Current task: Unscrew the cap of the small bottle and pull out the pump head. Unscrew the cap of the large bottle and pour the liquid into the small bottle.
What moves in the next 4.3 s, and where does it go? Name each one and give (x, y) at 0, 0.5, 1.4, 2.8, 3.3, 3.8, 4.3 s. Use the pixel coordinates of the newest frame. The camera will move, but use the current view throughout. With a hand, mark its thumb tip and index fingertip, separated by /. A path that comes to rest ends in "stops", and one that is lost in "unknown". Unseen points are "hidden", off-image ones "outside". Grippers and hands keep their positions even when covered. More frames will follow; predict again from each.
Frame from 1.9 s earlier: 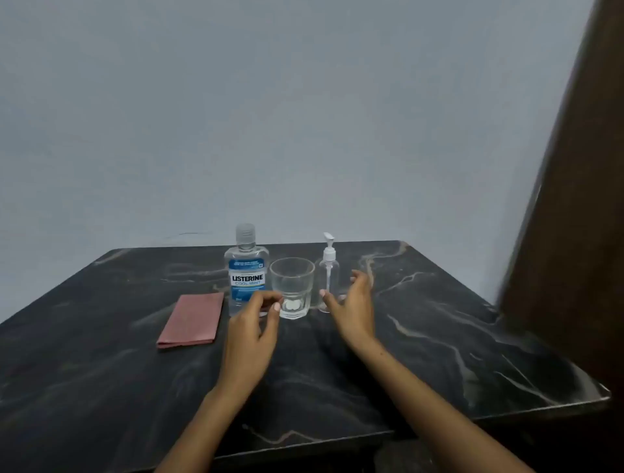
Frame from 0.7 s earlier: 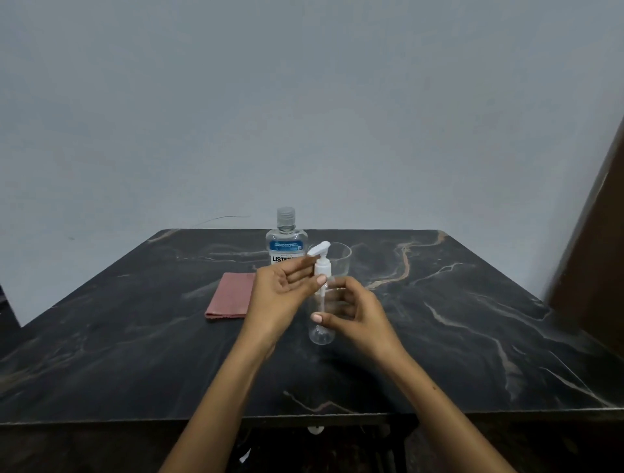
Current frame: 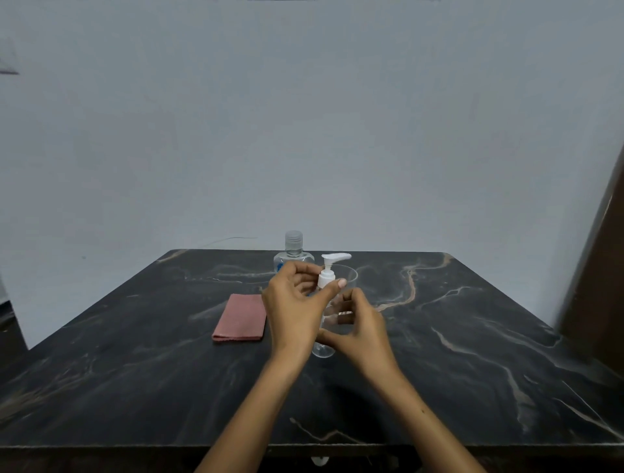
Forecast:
small clear plastic bottle: (326, 324) (331, 335) stops
white pump head with tube: (327, 275) (269, 219) (304, 346) (296, 367) stops
Listerine mouthwash bottle: (293, 266) (293, 266) (293, 266) (283, 302) (365, 321) (372, 328) (373, 332)
translucent mouthwash cap: (293, 239) (293, 239) (293, 239) (290, 236) (374, 251) (366, 265) (369, 260)
left hand: (343, 279)/(321, 270) (287, 216)/(263, 221) (320, 327)/(298, 326) (285, 298)/(273, 271) (360, 294)/(352, 267) (388, 271)/(369, 251) (388, 266)/(374, 245)
right hand: (304, 334)/(332, 305) (314, 348)/(337, 317) (320, 347)/(331, 317) (332, 313)/(346, 282) (373, 317)/(384, 282) (370, 325)/(383, 293) (369, 329)/(384, 291)

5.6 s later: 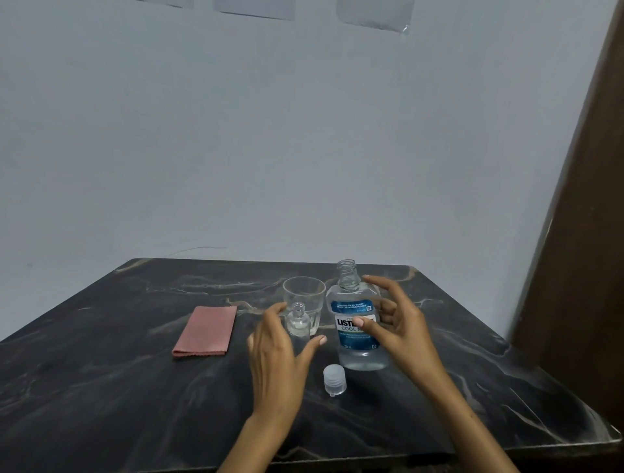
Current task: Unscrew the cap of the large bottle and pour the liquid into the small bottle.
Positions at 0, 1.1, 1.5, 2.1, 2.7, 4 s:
left hand: (325, 338)/(289, 308) (318, 342)/(295, 322) stops
right hand: (353, 320)/(363, 279) (346, 327)/(337, 286) (347, 327)/(338, 287) (346, 328)/(328, 291) stops

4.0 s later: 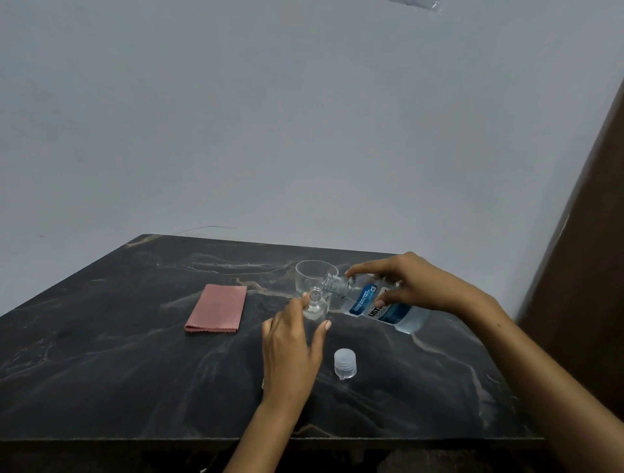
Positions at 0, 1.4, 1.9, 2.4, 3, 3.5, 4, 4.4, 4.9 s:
Listerine mouthwash bottle: (382, 304) (384, 299) (386, 298) (386, 297) (385, 296) stops

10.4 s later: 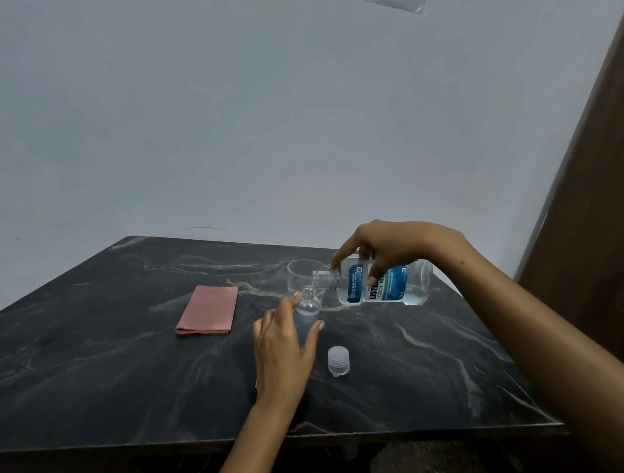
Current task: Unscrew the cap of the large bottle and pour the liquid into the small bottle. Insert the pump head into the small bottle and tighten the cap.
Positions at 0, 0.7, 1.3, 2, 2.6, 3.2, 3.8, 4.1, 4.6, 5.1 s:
small clear plastic bottle: (307, 320) (307, 321) (307, 320) (305, 323) (297, 324) (298, 325) (297, 327) (298, 327) (295, 326) (282, 330)
white pump head with tube: hidden hidden hidden (272, 335) (265, 272) (286, 211) (299, 240) (296, 230) (303, 277) (286, 287)
Listerine mouthwash bottle: (377, 281) (376, 318) stops
left hand: (322, 322)/(301, 300) (322, 322)/(301, 300) (323, 322)/(301, 298) (270, 289)/(263, 284) (271, 279)/(266, 262) (294, 220)/(278, 206) (305, 247)/(290, 230) (299, 236)/(286, 219) (313, 281)/(298, 270) (306, 292)/(289, 277)
right hand: (365, 280)/(326, 265) (376, 315)/(386, 283) (391, 334)/(420, 308) (290, 335)/(313, 301) (284, 334)/(304, 300) (284, 334)/(304, 299) (284, 334)/(304, 302) (285, 333)/(303, 301) (279, 335)/(298, 303) (271, 335)/(291, 303)

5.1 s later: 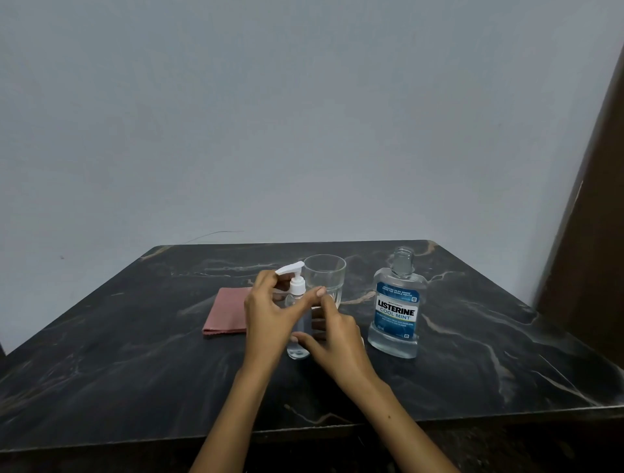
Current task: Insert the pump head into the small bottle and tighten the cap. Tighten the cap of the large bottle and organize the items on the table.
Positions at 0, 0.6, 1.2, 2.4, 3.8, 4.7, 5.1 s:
Listerine mouthwash bottle: (397, 310) (397, 310) (397, 310) (397, 310) (385, 311) (370, 310) (370, 310)
translucent mouthwash cap: (359, 346) (359, 346) (359, 346) hidden (415, 246) (378, 253) (377, 254)
left hand: (319, 287)/(302, 273) (309, 285)/(311, 275) (309, 285)/(303, 278) (275, 308)/(269, 285) (392, 304)/(372, 273) (382, 292)/(364, 266) (382, 292)/(363, 267)
right hand: (290, 331)/(308, 299) (290, 335)/(302, 302) (287, 336)/(299, 301) (286, 344)/(296, 298) (400, 251)/(400, 225) (358, 260)/(371, 243) (368, 256)/(371, 240)

